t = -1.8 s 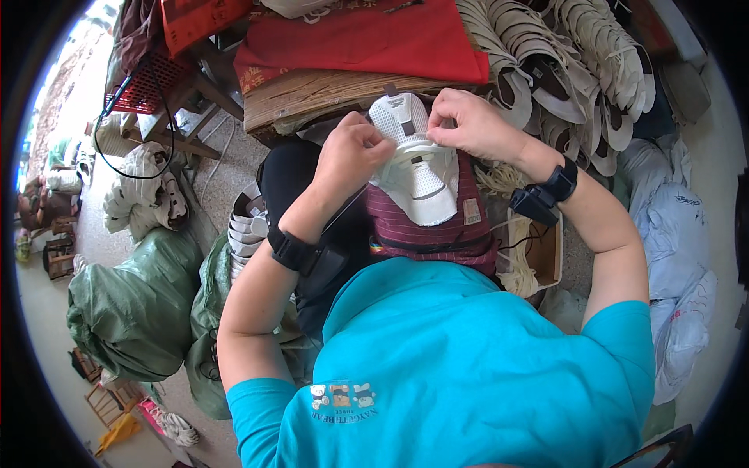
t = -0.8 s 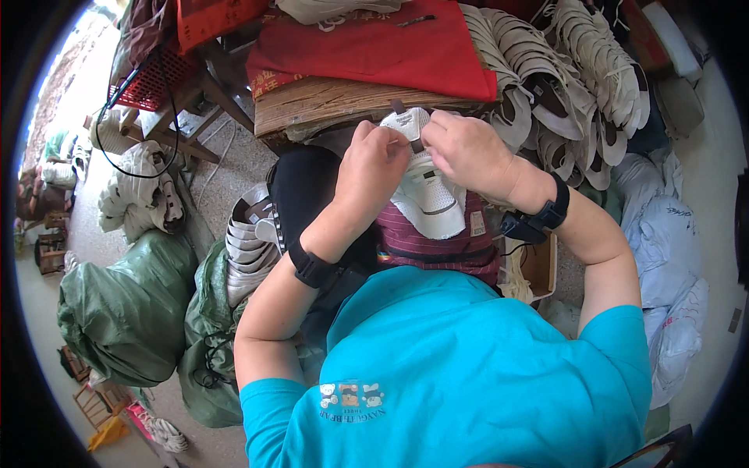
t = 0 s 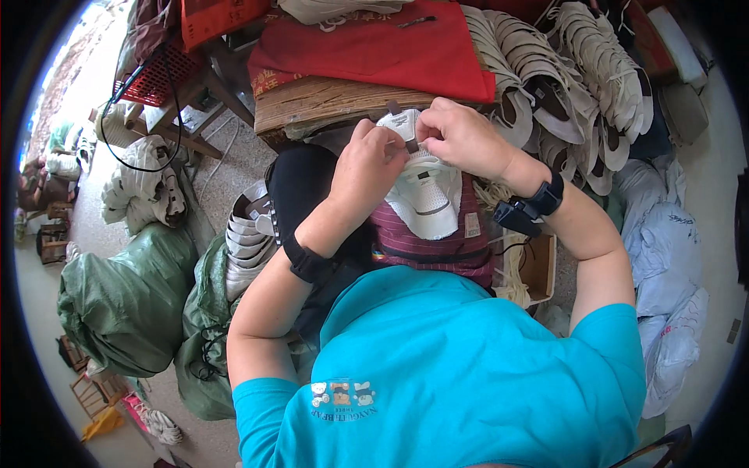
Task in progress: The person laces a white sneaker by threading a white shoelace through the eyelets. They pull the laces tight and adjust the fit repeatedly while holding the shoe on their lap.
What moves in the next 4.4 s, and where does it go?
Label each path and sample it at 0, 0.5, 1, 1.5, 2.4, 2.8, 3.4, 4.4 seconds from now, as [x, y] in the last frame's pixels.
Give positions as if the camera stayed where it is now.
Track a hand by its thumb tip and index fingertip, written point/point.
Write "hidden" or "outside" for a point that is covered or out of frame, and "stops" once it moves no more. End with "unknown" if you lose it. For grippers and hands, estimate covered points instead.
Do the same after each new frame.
white shoelace: [421, 164] [423, 165] [413, 169] [417, 166] [432, 159] [425, 165] [425, 166] [433, 149]
left hand: [403, 157]/[396, 146] [405, 156]/[401, 146] [375, 141]/[372, 139] [384, 156]/[397, 145] [401, 151]/[399, 149] [409, 150]/[407, 149] [411, 146]/[408, 125] [386, 166]/[387, 160]
right hand: [431, 142]/[428, 137] [429, 141]/[432, 136] [415, 145]/[410, 134] [372, 98]/[370, 91] [423, 71]/[411, 64] [440, 157]/[442, 150] [436, 150]/[440, 139] [617, 74]/[619, 77]

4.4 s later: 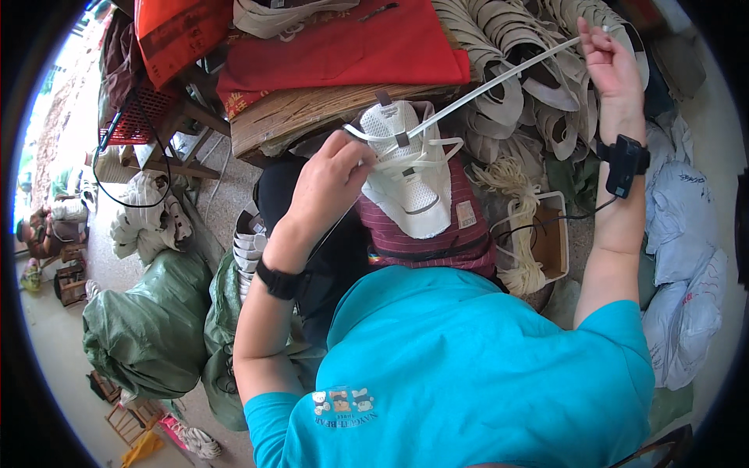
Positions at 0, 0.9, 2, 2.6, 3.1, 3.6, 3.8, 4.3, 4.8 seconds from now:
white shoelace: [412, 143] [405, 160] [393, 159] stops
left hand: [367, 168]/[366, 162] [367, 147]/[361, 145] [240, 194]/[235, 183] [251, 197]/[250, 203] [205, 212]/[203, 238] [182, 217]/[186, 202] [179, 214]/[181, 197] [182, 202]/[186, 184] [169, 214]/[178, 196]
right hand: [602, 32]/[605, 34] [436, 166]/[441, 156] [417, 146]/[420, 137] [410, 132]/[420, 138] [411, 136]/[421, 133] [448, 127]/[449, 134] [439, 129]/[438, 135] [410, 142]/[418, 142] [447, 120]/[445, 124]

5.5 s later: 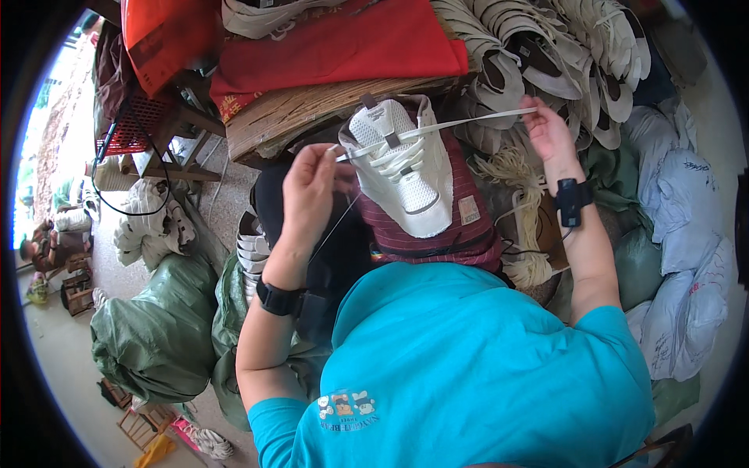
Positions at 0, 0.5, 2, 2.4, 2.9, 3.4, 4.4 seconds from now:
left hand: [331, 150]/[343, 150] [338, 149]/[351, 155] [361, 165]/[370, 174] [361, 157]/[361, 170] [354, 158]/[353, 144] [360, 142]/[362, 152] [375, 131]/[384, 123]
right hand: [540, 101]/[531, 94] [455, 116]/[445, 107] [441, 134]/[445, 136] [431, 133]/[433, 127] [435, 128]/[434, 117] [412, 115]/[419, 126] [360, 98]/[351, 113]

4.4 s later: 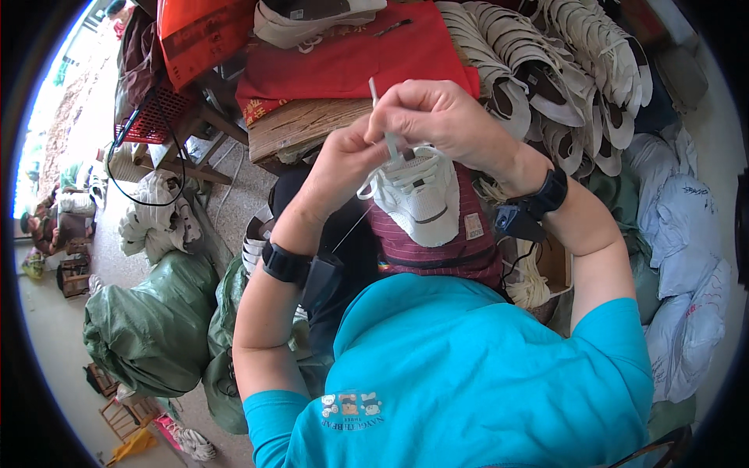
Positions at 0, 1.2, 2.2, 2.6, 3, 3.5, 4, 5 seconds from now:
white sneaker upper: hidden hidden hidden hidden hidden hidden [302, 302] [373, 161]
left hand: [392, 145]/[400, 140] [352, 167]/[360, 176] [361, 168]/[355, 154] [369, 158]/[362, 153] [388, 122]/[383, 119] [249, 233]/[251, 232] [301, 282]/[285, 281] [300, 115]/[263, 104]
right hand: [384, 113]/[374, 126] [453, 137]/[457, 134] [447, 136]/[436, 133] [432, 135]/[442, 133] [403, 95]/[406, 94] [447, 165]/[445, 146] [451, 181]/[453, 172] [422, 135]/[410, 80]

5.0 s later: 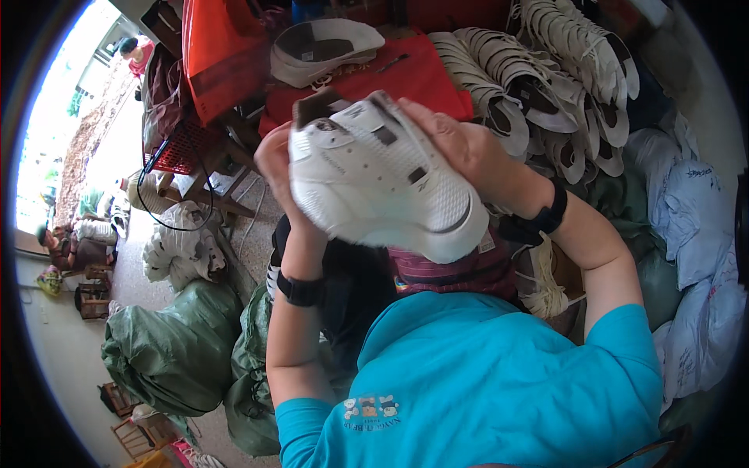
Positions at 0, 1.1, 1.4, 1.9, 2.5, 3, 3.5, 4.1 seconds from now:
white sneaker upper: [384, 178] [436, 205] [418, 197] [415, 197] [433, 184] [433, 184] [423, 191] [422, 186]
white shoelace: hidden hidden hidden [537, 231] [485, 211] [473, 207] [439, 221] [435, 216]
left hand: [320, 142]/[288, 133] [411, 164]/[385, 143] [393, 158]/[370, 145] [385, 160]/[362, 150] [484, 258]/[481, 179] [406, 256]/[409, 258] [429, 229]/[428, 226] [430, 225]/[428, 222]
right hand: [423, 152]/[407, 105] [431, 159]/[424, 125] [454, 142]/[441, 133] [531, 239]/[530, 242] [499, 237]/[497, 235] [546, 163]/[550, 167] [455, 218]/[453, 220] [445, 219]/[438, 211]

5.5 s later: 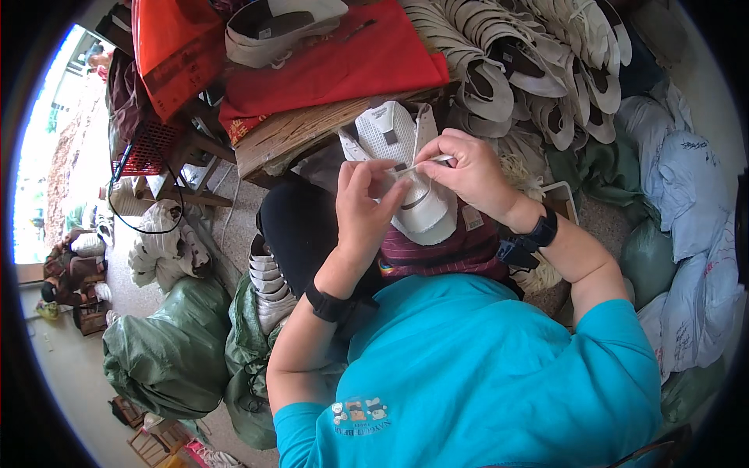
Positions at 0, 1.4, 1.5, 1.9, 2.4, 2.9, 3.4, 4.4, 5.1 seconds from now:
white shoelace: [424, 164] [424, 164] [422, 166] [420, 170] [405, 168] [373, 183] [394, 177] [391, 175] [399, 170]
left hand: [405, 184]/[392, 167] [414, 195]/[393, 171] [414, 194]/[393, 171] [404, 192]/[392, 175] [341, 181]/[341, 176] [182, 285]/[182, 283] [212, 277]/[212, 277] [367, 180]/[371, 189] [386, 179]/[385, 190]
right hand: [425, 166]/[425, 161] [416, 168]/[419, 160] [412, 171]/[415, 163] [415, 176]/[409, 170] [416, 177]/[409, 162] [465, 184]/[464, 176] [543, 141]/[534, 131] [441, 160]/[436, 158] [431, 163]/[430, 168]

